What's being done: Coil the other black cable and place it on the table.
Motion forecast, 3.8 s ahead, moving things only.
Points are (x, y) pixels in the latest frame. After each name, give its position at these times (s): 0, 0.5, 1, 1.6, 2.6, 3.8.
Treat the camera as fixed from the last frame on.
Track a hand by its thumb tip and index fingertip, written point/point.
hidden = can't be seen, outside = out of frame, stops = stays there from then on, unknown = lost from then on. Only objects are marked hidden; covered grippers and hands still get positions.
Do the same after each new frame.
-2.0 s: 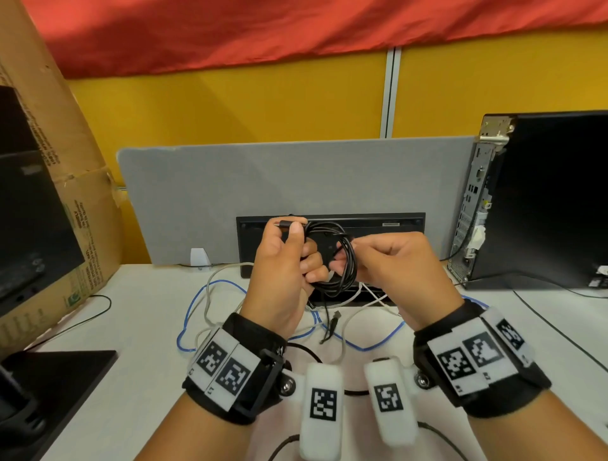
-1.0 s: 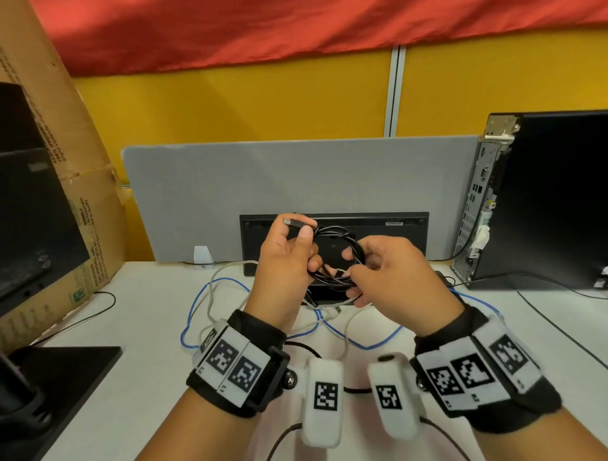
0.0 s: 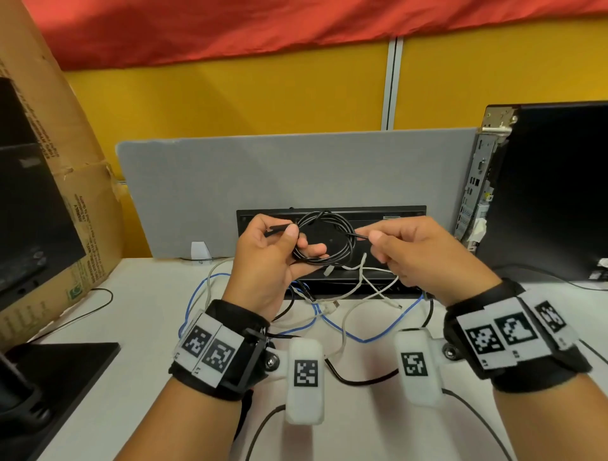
black USB cable: (324, 239) (344, 261) (347, 276) (349, 251) (342, 249) (321, 238)
left hand: (291, 226)/(292, 223) (321, 259)/(326, 250) (336, 248)/(349, 261) (332, 242)/(340, 252) (325, 243)/(329, 247) (319, 243)/(321, 240)
right hand: (372, 231)/(353, 238) (373, 236)/(366, 245) (369, 238)/(355, 240) (369, 228)/(355, 229) (354, 260)/(339, 241) (343, 237)/(330, 232)

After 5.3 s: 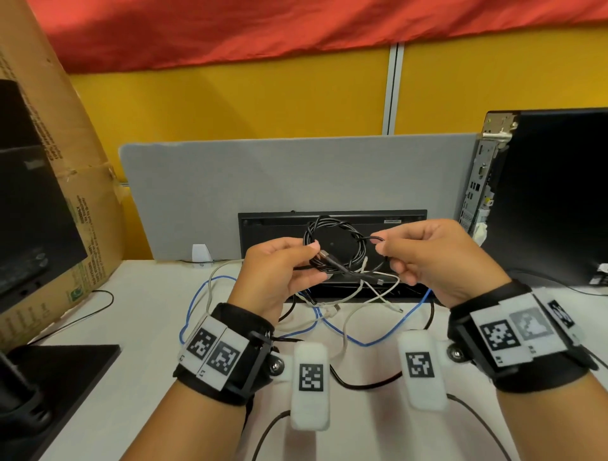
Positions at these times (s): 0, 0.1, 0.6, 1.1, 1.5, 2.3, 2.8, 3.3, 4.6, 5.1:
black USB cable: (335, 247) (333, 247) (328, 231) (333, 225) (330, 226) (317, 246) (336, 242) (347, 245) (336, 236) (330, 248)
left hand: (315, 244)/(316, 246) (315, 245)/(312, 245) (314, 241)/(312, 243) (321, 238)/(324, 242) (327, 243)/(324, 249) (319, 248)/(325, 241) (316, 233)/(328, 239) (323, 234)/(340, 244) (313, 230)/(325, 243) (318, 237)/(326, 250)
right hand: (378, 248)/(372, 245) (379, 254)/(375, 254) (353, 251)/(355, 253) (354, 248)/(350, 248) (353, 236)/(350, 233) (334, 255)/(340, 229) (348, 249)/(351, 227) (360, 259)/(351, 214) (332, 263)/(334, 224) (346, 245)/(352, 229)

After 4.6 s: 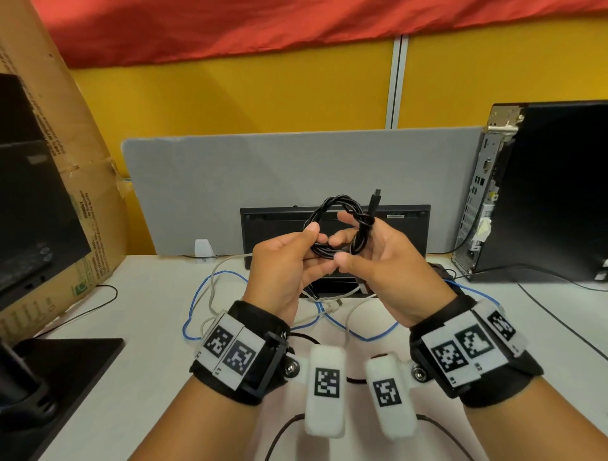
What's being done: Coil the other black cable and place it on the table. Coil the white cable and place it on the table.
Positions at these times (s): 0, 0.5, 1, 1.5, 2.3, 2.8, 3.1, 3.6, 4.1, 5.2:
black USB cable: (338, 227) (330, 240) hidden hidden outside hidden hidden hidden hidden hidden
white USB cable: (350, 316) (350, 316) (350, 316) (350, 316) (352, 337) (335, 327) (348, 254) (369, 200) (372, 212) (391, 242)
left hand: (315, 225)/(328, 238) (321, 231)/(329, 244) (295, 220)/(304, 227) (287, 255)/(293, 263) (239, 407)/(234, 396) (317, 322)/(305, 320) (340, 267)/(338, 288) (274, 207)/(273, 225) (289, 179)/(292, 197) (346, 231)/(370, 255)
right hand: (335, 258)/(336, 218) (349, 239)/(355, 223) (327, 255)/(332, 261) (335, 284)/(329, 293) (348, 352)/(338, 327) (343, 339)/(337, 337) (355, 254)/(357, 262) (472, 182)/(470, 192) (472, 218)/(452, 202) (439, 250)/(446, 275)

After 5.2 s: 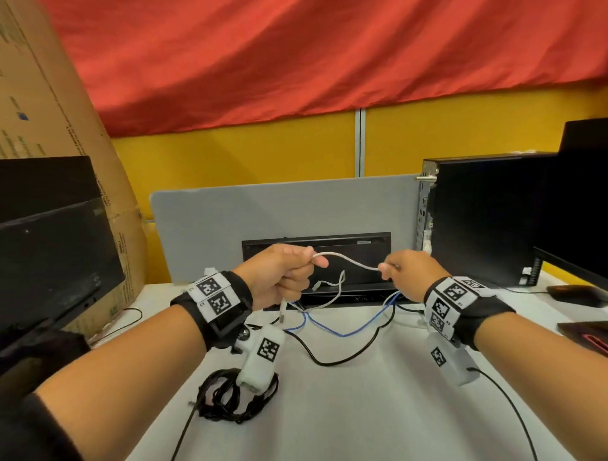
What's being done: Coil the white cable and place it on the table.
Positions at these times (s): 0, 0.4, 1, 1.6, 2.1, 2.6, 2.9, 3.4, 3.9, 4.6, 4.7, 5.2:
white USB cable: (346, 259) (311, 293) (332, 321) (325, 312) (319, 328) (333, 329) (322, 311) (315, 311) (320, 305) (316, 317) (321, 315) (323, 324)
left hand: (312, 251)/(326, 265) (306, 270)/(307, 253) (335, 318)/(354, 304) (322, 286)/(332, 277) (324, 321)/(342, 312) (341, 331)/(360, 315) (324, 294)/(329, 279) (314, 299)/(326, 280) (294, 315)/(307, 321) (312, 287)/(309, 308) (313, 287)/(311, 306) (314, 297)/(319, 318)
right hand: (380, 263)/(387, 280) (330, 323)/(345, 345) (339, 278)/(351, 299) (339, 330)/(337, 350) (328, 315)/(345, 328) (353, 284)/(350, 288) (335, 332)/(331, 349) (329, 325)/(335, 334) (369, 268)/(370, 273) (360, 261)/(345, 244) (341, 281)/(330, 261) (329, 310)/(328, 277)

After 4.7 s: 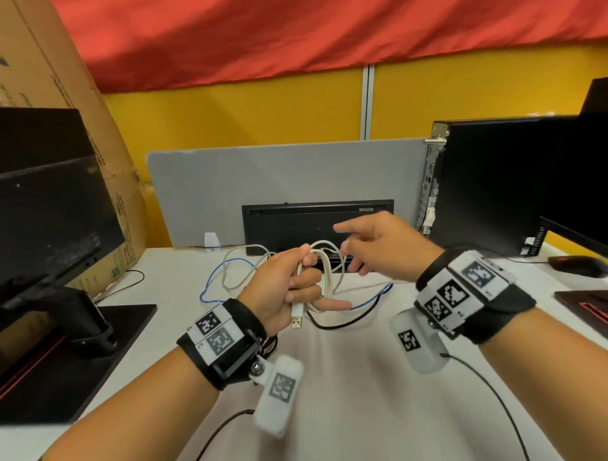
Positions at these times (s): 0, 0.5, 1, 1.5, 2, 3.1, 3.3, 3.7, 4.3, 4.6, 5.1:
white USB cable: (320, 273) (322, 283) (333, 285) (324, 272) (329, 265) (310, 262) (312, 262) (320, 263) (323, 263) (331, 262) (328, 263)
left hand: (313, 247)/(310, 265) (314, 257)/(318, 277) (313, 261)/(322, 276) (308, 248)/(317, 266) (315, 257)/(324, 271) (287, 244)/(295, 252) (289, 245)/(295, 250) (297, 244)/(305, 251) (297, 244)/(310, 253) (308, 252)/(322, 262) (302, 253)/(317, 260)
right hand: (341, 242)/(331, 222) (329, 270)/(329, 239) (328, 275)/(334, 277) (331, 255)/(331, 274) (343, 245)/(334, 258) (347, 247)/(335, 243) (341, 255)/(329, 250) (343, 247)/(337, 243) (330, 255)/(327, 266) (344, 246)/(338, 259) (349, 271)/(347, 272)

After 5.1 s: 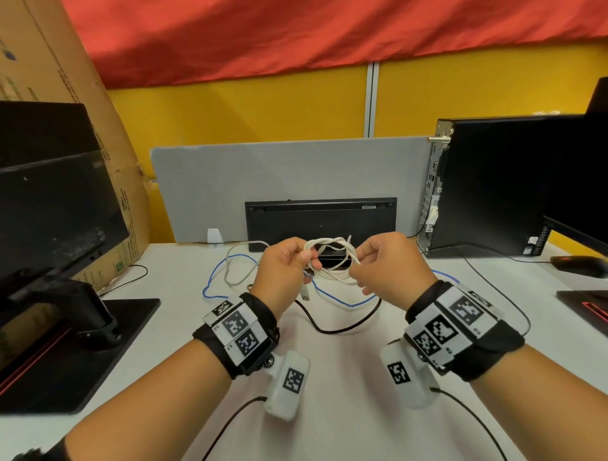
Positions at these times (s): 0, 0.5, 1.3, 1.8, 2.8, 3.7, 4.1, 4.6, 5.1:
white USB cable: (331, 259) (312, 257) (321, 246) (330, 251) (317, 245) (328, 288) (337, 281) stops
left hand: (305, 249)/(320, 256) (289, 248)/(300, 251) (304, 259)/(316, 258) (314, 263)/(326, 262) (300, 249)/(309, 251) (330, 270)/(336, 263) (328, 265)/(330, 266) (324, 260)/(328, 256) (328, 274)/(333, 272)
right hand: (352, 268)/(350, 268) (360, 255)/(357, 266) (341, 249)/(338, 247) (343, 257)/(336, 250) (342, 262)/(335, 266) (336, 273)/(335, 278) (351, 254)/(346, 258) (345, 267)/(340, 263) (336, 273)/(333, 249)

